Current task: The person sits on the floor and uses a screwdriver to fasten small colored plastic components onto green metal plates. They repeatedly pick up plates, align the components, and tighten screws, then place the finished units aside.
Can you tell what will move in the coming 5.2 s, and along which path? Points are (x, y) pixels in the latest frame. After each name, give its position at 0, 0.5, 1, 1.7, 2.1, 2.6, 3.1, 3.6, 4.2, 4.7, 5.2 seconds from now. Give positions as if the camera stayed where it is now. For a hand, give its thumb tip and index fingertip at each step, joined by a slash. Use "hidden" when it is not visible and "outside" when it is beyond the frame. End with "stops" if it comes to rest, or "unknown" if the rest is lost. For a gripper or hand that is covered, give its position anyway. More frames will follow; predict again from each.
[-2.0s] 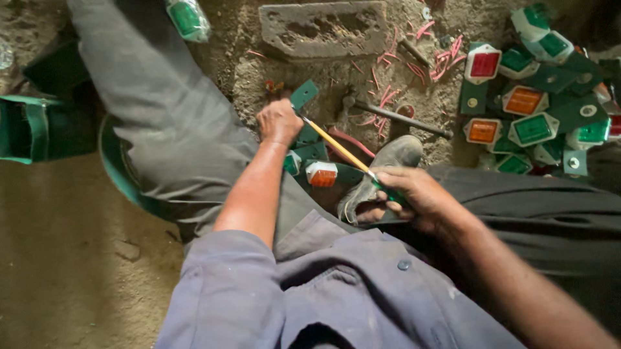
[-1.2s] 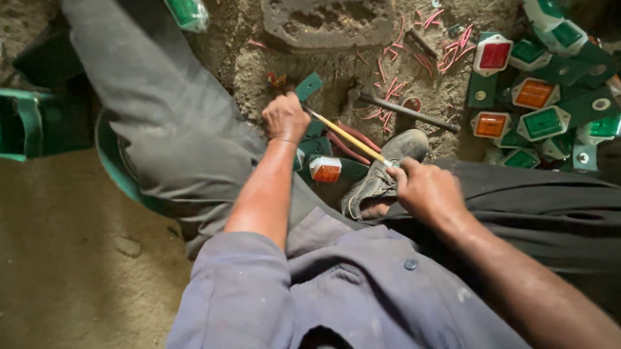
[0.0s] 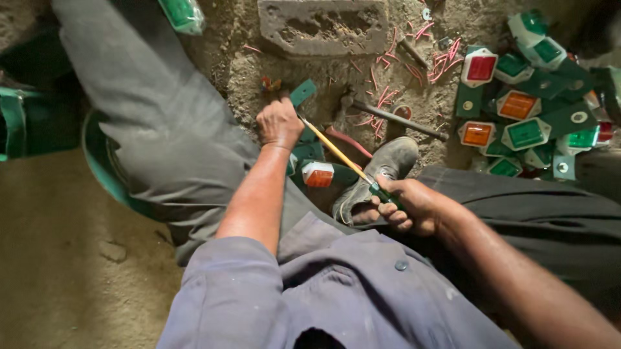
yellow-shaft screwdriver with green handle: (351, 165) (355, 162) (356, 158) (358, 153) (354, 159) (353, 165) (352, 166) (359, 158) (355, 159) (350, 165) (357, 156)
right hand: (381, 171)/(382, 198) (384, 168)/(387, 195) (383, 173)/(384, 198) (386, 172)/(386, 170) (383, 173)/(371, 172) (378, 182)/(366, 177) (377, 178)/(363, 179) (385, 176)/(378, 162) (375, 183)/(370, 168) (367, 199)/(365, 177) (377, 181)/(378, 166)

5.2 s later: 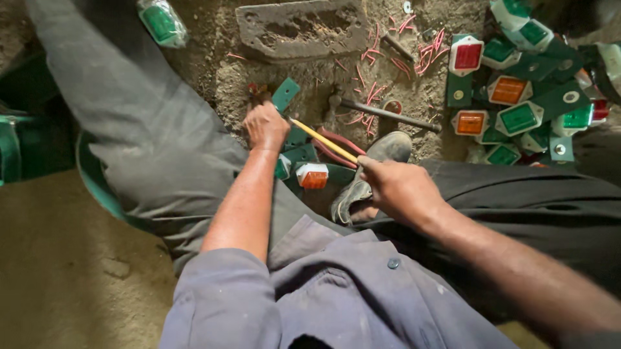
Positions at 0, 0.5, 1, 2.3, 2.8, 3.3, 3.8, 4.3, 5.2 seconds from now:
yellow-shaft screwdriver with green handle: (344, 153) (356, 141) (376, 124) (368, 126) (357, 158) (354, 157) (353, 157) (360, 154) (356, 150)
green light on green metal plate: (281, 100) (258, 99) (247, 106) stops
orange light on green metal plate: (316, 176) (316, 176) (327, 172) (290, 105) (292, 111) stops
left hand: (290, 109)/(273, 108) (278, 108)/(238, 85) (315, 176)/(315, 157) (301, 119)/(282, 86) (294, 121)/(298, 97) (297, 122)/(300, 99) (297, 122)/(301, 101) (297, 124)/(300, 105) (297, 118)/(295, 102)
right hand: (366, 176)/(366, 162) (390, 168)/(389, 167) (411, 162)/(410, 148) (395, 180)/(401, 156) (384, 197)/(387, 175) (382, 199)/(385, 177) (381, 199)/(385, 176) (393, 193)/(389, 170) (389, 173)/(387, 188)

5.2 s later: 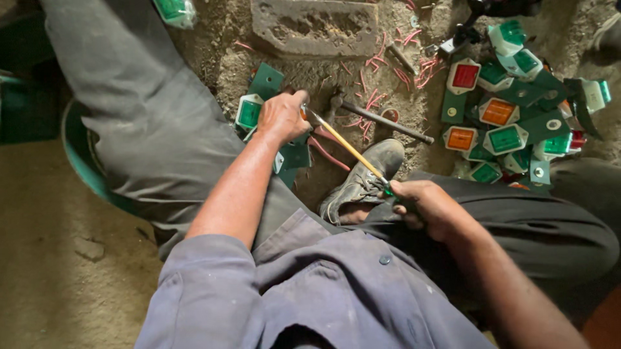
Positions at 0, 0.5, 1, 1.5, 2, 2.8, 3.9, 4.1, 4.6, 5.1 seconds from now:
left hand: (304, 120)/(304, 104) (303, 120)/(307, 105) (304, 119)/(307, 107) (300, 119)/(300, 106) (302, 117)/(297, 107) (302, 120)/(299, 103) (297, 114)/(295, 101) (297, 115)/(290, 102) (295, 114)/(288, 114) (293, 114)/(289, 113)
right hand: (390, 184)/(386, 198) (386, 181)/(384, 197) (385, 186)/(387, 182) (393, 180)/(384, 175) (392, 180)/(383, 176) (397, 194)/(390, 171) (385, 181)/(378, 177) (388, 181)/(387, 183) (389, 178)/(390, 195) (389, 182)/(389, 170)

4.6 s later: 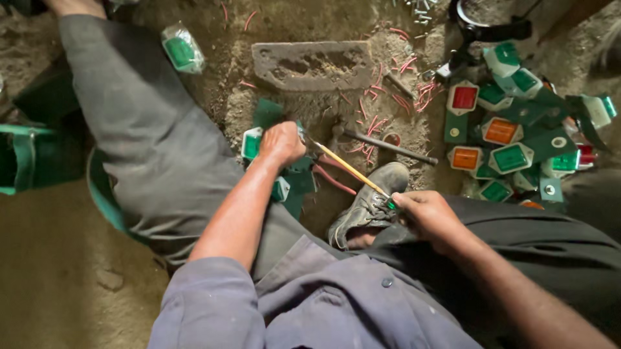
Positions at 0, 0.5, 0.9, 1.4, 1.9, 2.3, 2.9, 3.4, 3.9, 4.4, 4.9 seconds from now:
left hand: (299, 141)/(293, 141) (298, 141)/(294, 140) (298, 139)/(293, 138) (297, 138)/(293, 138) (296, 138)/(295, 135) (298, 139)/(295, 137) (299, 142)/(295, 138) (299, 140)/(296, 138) (299, 142)/(294, 139) (299, 140)/(294, 129) (298, 141)/(294, 134)
right hand: (393, 197)/(395, 214) (392, 202)/(392, 190) (385, 206)/(392, 194) (391, 197)/(394, 205) (392, 193)/(389, 211) (390, 190)/(391, 215) (393, 191)/(389, 213) (389, 190)/(392, 216) (391, 196)/(392, 217) (392, 195)/(394, 210) (390, 200)/(405, 206)

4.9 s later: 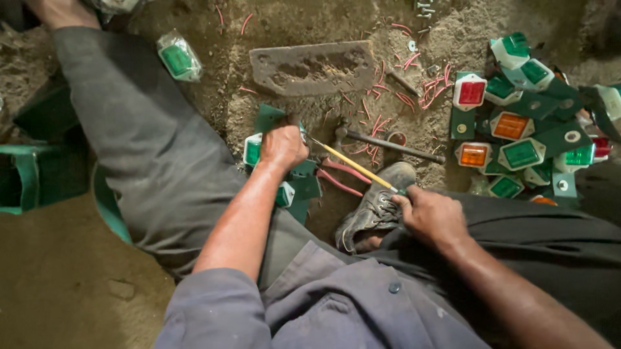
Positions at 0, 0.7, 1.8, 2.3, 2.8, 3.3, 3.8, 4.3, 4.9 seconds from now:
right hand: (393, 199)/(409, 204) (386, 194)/(387, 219) (392, 193)/(390, 211) (393, 195)/(408, 203) (399, 189)/(413, 189) (393, 197)/(404, 198) (391, 187)/(389, 201) (389, 184)/(388, 205) (385, 185)/(381, 207)

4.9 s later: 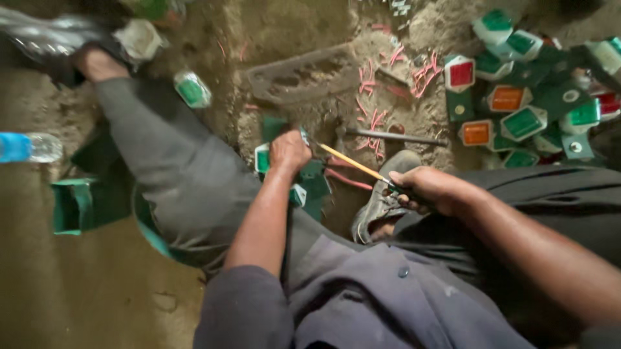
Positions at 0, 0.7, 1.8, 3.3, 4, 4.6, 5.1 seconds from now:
yellow-shaft screwdriver with green handle: (367, 171) (381, 113) (412, 107) (372, 106) (389, 114) (389, 115) (383, 123)
orange light on green metal plate: (305, 138) (327, 144) (338, 188) (360, 167) (366, 164) (365, 167) (352, 165)
left hand: (304, 143)/(299, 140) (287, 127)/(295, 128) (295, 158)/(297, 154) (366, 187)/(357, 148) (366, 189)/(357, 159) (354, 179)/(352, 156) (362, 188)/(351, 161)
right hand: (392, 175)/(390, 197) (367, 157)/(374, 154) (394, 181)/(397, 169) (370, 159)/(367, 162) (380, 148)/(375, 159) (378, 148)/(374, 159) (374, 149)/(368, 151)

